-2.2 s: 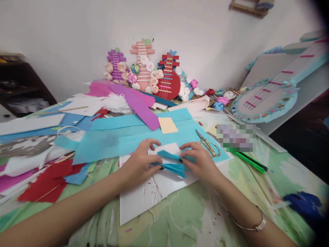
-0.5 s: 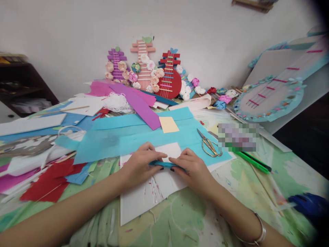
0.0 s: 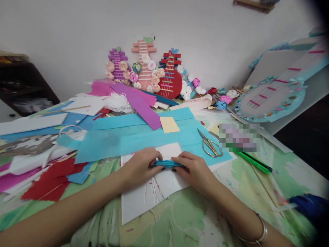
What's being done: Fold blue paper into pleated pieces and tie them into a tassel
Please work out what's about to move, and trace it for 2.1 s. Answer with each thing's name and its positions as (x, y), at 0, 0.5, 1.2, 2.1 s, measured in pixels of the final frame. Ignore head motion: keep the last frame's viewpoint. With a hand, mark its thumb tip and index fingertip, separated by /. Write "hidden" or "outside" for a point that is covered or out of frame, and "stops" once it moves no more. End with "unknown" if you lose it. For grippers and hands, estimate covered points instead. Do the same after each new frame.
left hand: (160, 165)/(161, 164) (159, 164)/(157, 164) (159, 163)/(156, 165) (160, 157)/(160, 158)

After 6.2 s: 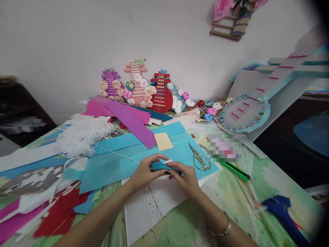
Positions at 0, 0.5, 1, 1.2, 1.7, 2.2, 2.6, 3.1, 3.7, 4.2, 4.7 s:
pleated blue paper: (164, 167) (167, 169) (166, 167) (167, 166) (166, 165) (167, 168) (167, 168) (167, 170) (175, 167) (178, 164) (184, 159)
strand of white string: (121, 155) (121, 155) (121, 155) (121, 155) (121, 155) (121, 155) (121, 155) (121, 155) (121, 155) (148, 155) (129, 155)
left hand: (168, 171)/(168, 162) (167, 169)/(167, 169) (162, 168)/(164, 166) (160, 167)/(163, 168) (160, 164)/(161, 162) (159, 168)/(160, 167) (158, 168)/(161, 170) (162, 169)/(162, 172) (164, 169)/(162, 162) (149, 152)/(151, 157) (124, 149)/(126, 147)
right hand: (169, 171)/(166, 168) (176, 171)/(170, 173) (170, 172)/(167, 167) (173, 169)/(168, 165) (173, 169)/(171, 168) (174, 171)/(171, 167) (175, 169)/(170, 167) (170, 171)/(166, 170) (172, 166)/(172, 170) (176, 165)/(176, 167) (182, 160)/(182, 161)

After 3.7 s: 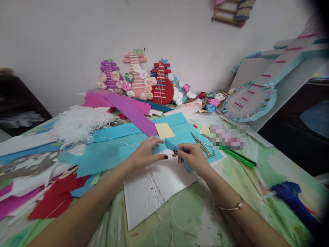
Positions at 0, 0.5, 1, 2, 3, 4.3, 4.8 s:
pleated blue paper: (177, 152) (181, 147) (188, 143) (173, 148) (170, 152) (163, 164) (162, 166)
strand of white string: (118, 142) (149, 142) (130, 145) (127, 148) (129, 150) stops
left hand: (167, 154)/(164, 148) (151, 138)/(152, 144) (124, 136)/(126, 135) (167, 144)/(163, 143) (170, 153)/(169, 155) (169, 155)/(165, 163) (167, 158)/(165, 161)
right hand: (175, 151)/(174, 155) (179, 149)/(179, 151) (186, 144)/(185, 146) (174, 149)/(174, 148) (171, 151)/(170, 158) (167, 161)/(168, 164) (166, 164)/(169, 165)

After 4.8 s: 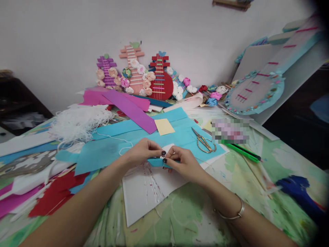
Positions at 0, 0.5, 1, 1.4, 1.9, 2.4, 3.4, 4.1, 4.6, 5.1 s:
pleated blue paper: (160, 162) (169, 148) (174, 144) (164, 168) (165, 169) (165, 168) (171, 157) stops
left hand: (166, 154)/(164, 157) (172, 154)/(171, 156) (171, 152)/(171, 154) (168, 161)/(159, 164) (172, 161)/(168, 162) (169, 161)/(172, 161) (166, 152)/(169, 155) (171, 155)/(170, 157) (172, 153)/(168, 154) (171, 151)/(166, 152)
right hand: (165, 160)/(168, 161) (171, 149)/(175, 150) (178, 143)/(180, 144) (172, 163)/(172, 161) (171, 163)/(171, 165) (170, 163)/(170, 164) (168, 161)/(166, 159) (167, 161)/(167, 162) (167, 161)/(164, 162) (167, 160)/(162, 162)

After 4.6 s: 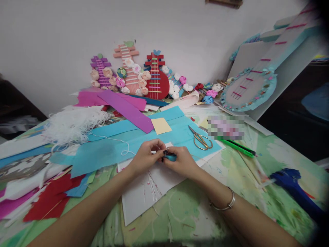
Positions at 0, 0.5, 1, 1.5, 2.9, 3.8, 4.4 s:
pleated blue paper: (168, 156) (167, 156) (163, 156) (163, 157) (163, 154) (166, 165) (168, 162)
left hand: (168, 151)/(165, 153) (167, 149)/(162, 150) (163, 144)/(160, 142) (164, 146)/(162, 146) (166, 153)/(164, 153) (167, 148)/(162, 150) (166, 146)/(161, 148)
right hand: (164, 160)/(161, 160) (164, 159)/(159, 160) (164, 157)/(161, 156) (165, 159)/(163, 164) (170, 153)/(166, 153) (170, 159)/(167, 157) (170, 156)/(165, 155)

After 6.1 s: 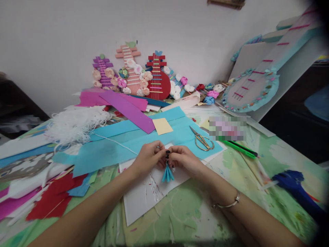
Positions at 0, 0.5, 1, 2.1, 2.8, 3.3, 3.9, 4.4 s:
pleated blue paper: (168, 172) (167, 165) (166, 167) (171, 167) (170, 166) (165, 166) (161, 165) (163, 164)
left hand: (170, 150)/(165, 153) (170, 156)/(167, 156) (166, 155)/(167, 158) (165, 157)/(169, 158) (166, 156)/(167, 158) (164, 157)/(166, 158) (167, 155)/(167, 154) (166, 154)/(168, 153)
right hand: (169, 159)/(168, 159) (171, 153)/(171, 154) (171, 154)/(171, 155) (173, 158)/(171, 156) (173, 158)/(169, 155) (170, 157)/(168, 156) (170, 156)/(167, 156) (171, 153)/(168, 154)

